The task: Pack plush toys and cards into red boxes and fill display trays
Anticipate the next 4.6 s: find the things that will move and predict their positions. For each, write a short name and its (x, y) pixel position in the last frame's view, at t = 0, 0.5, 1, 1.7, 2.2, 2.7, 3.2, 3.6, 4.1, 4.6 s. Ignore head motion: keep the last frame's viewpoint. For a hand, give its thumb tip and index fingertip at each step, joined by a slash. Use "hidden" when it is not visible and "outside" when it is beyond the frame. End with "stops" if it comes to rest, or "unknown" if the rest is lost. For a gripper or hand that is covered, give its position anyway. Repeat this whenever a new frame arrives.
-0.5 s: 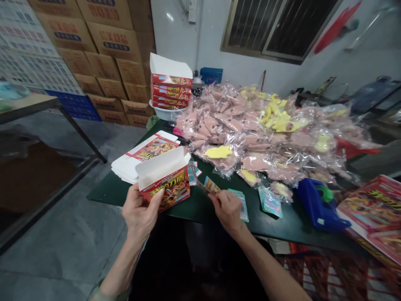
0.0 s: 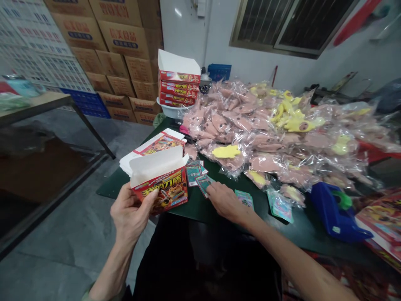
red printed toy box: (163, 185) (177, 188) (190, 194) (188, 195) (191, 195) (188, 194) (190, 191) (189, 190) (190, 192) (194, 190)
small bunch of cards: (206, 186) (216, 193) (211, 190) (181, 187) (182, 186) (188, 186) (195, 181) (194, 180) (193, 182) (199, 179)
teal card with red border: (204, 181) (204, 194) hidden hidden hidden hidden hidden hidden hidden hidden
left hand: (156, 191)/(146, 182) (166, 193)/(159, 184) (177, 202)/(171, 188) (177, 200)/(177, 185) (180, 202)/(182, 189) (180, 200)/(182, 186) (178, 199)/(167, 176) (176, 195)/(163, 175) (175, 195)/(172, 180) (171, 184)/(176, 180)
right hand: (213, 194)/(210, 195) (228, 199)/(226, 199) (241, 197)/(229, 193) (217, 190)/(195, 186) (217, 192)/(194, 189) (205, 197)/(195, 184) (206, 190)/(211, 170) (203, 189)/(206, 171) (209, 186)/(220, 171) (207, 189)/(220, 172)

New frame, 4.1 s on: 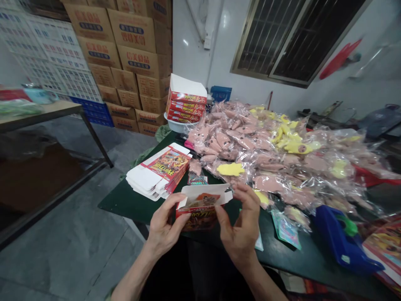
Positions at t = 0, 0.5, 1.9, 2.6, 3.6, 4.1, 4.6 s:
red printed toy box: (202, 211) (205, 209) (213, 215) (211, 214) (219, 209) hidden hidden
left hand: (185, 213)/(183, 197) (182, 202)/(188, 197) (198, 204)/(203, 199) (209, 227)/(207, 199) (222, 210)/(216, 199) unknown
right hand: (221, 205)/(233, 191) (217, 208)/(231, 191) (232, 214)/(227, 207) (223, 225)/(225, 213) (382, 248)/(379, 250) (376, 244)/(370, 243) (359, 254)/(356, 257)

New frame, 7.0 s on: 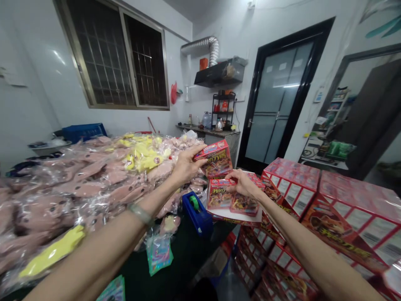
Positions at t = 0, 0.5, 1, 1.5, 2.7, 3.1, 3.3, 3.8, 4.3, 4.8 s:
red printed toy box: (215, 159) (216, 167) (218, 178) hidden hidden hidden hidden hidden hidden hidden
left hand: (206, 159)/(208, 146) (210, 166)/(213, 157) (222, 183)/(220, 171) outside unknown
right hand: (225, 187)/(226, 182) (225, 187)/(225, 181) (224, 188)/(223, 171) (110, 245)/(119, 234) unknown

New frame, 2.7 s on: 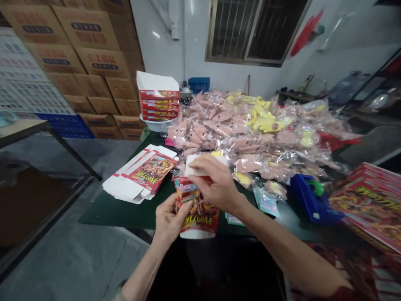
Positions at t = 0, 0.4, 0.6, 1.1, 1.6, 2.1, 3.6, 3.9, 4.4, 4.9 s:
red printed toy box: (199, 205) (196, 191) (197, 192) (199, 193) (203, 192) (205, 195) hidden hidden hidden (204, 191)
left hand: (190, 204)/(190, 196) (189, 198)/(186, 191) (189, 196)/(174, 174) (178, 182)/(174, 170) (190, 185)/(190, 184) (197, 187)/(199, 180) unknown
right hand: (194, 177)/(192, 176) (211, 188)/(219, 178) (211, 191)/(218, 172) (222, 184)/(214, 181) (226, 183)/(219, 180) (222, 187)/(219, 183) (342, 209)/(336, 205) (334, 194)/(332, 197) (342, 208)/(336, 206) (322, 219)/(322, 226)

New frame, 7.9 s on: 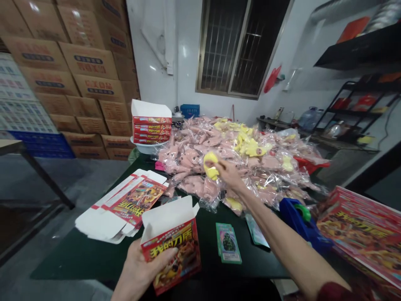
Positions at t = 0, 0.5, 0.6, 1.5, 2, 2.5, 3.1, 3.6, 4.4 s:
red printed toy box: (172, 250) (200, 268) (196, 266) (158, 242) hidden hidden (130, 245) (168, 247) (206, 256)
bagged yellow plush toy: (211, 166) (212, 199) (205, 210) hidden hidden hidden hidden hidden (201, 261)
teal packet and trading card: hidden hidden hidden (265, 228) (261, 227) (263, 224) (229, 230) (225, 233) (216, 246)
left hand: (178, 247)/(176, 237) (204, 263)/(209, 244) (201, 258)/(205, 244) (165, 250)/(155, 240) unknown
right hand: (214, 165)/(210, 168) (218, 202)/(211, 199) (216, 209)/(207, 208) (253, 247)/(244, 240) (270, 241)/(268, 248) (273, 240)/(256, 233) (235, 256)/(236, 249) (223, 250)/(232, 253) (243, 253)/(236, 254)

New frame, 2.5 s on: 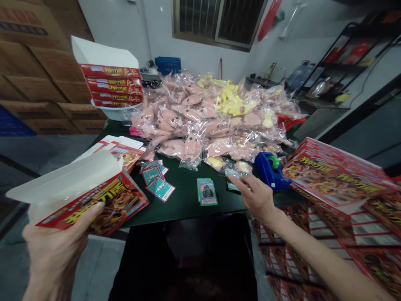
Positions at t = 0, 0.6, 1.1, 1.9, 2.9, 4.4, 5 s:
red printed toy box: hidden (97, 206) (141, 203) (177, 203) (175, 195) (170, 192) (169, 194)
bagged yellow plush toy: hidden hidden hidden (171, 209) (160, 202) hidden hidden
teal packet and trading card: (234, 174) (206, 184) (202, 186) (178, 192) (182, 183) (176, 182) hidden
right hand: (241, 185)/(228, 182) (210, 201)/(212, 197) (199, 199)/(208, 200) (203, 194)/(193, 195) (208, 189)/(212, 168) (194, 187)/(185, 182) (191, 193)/(186, 181)

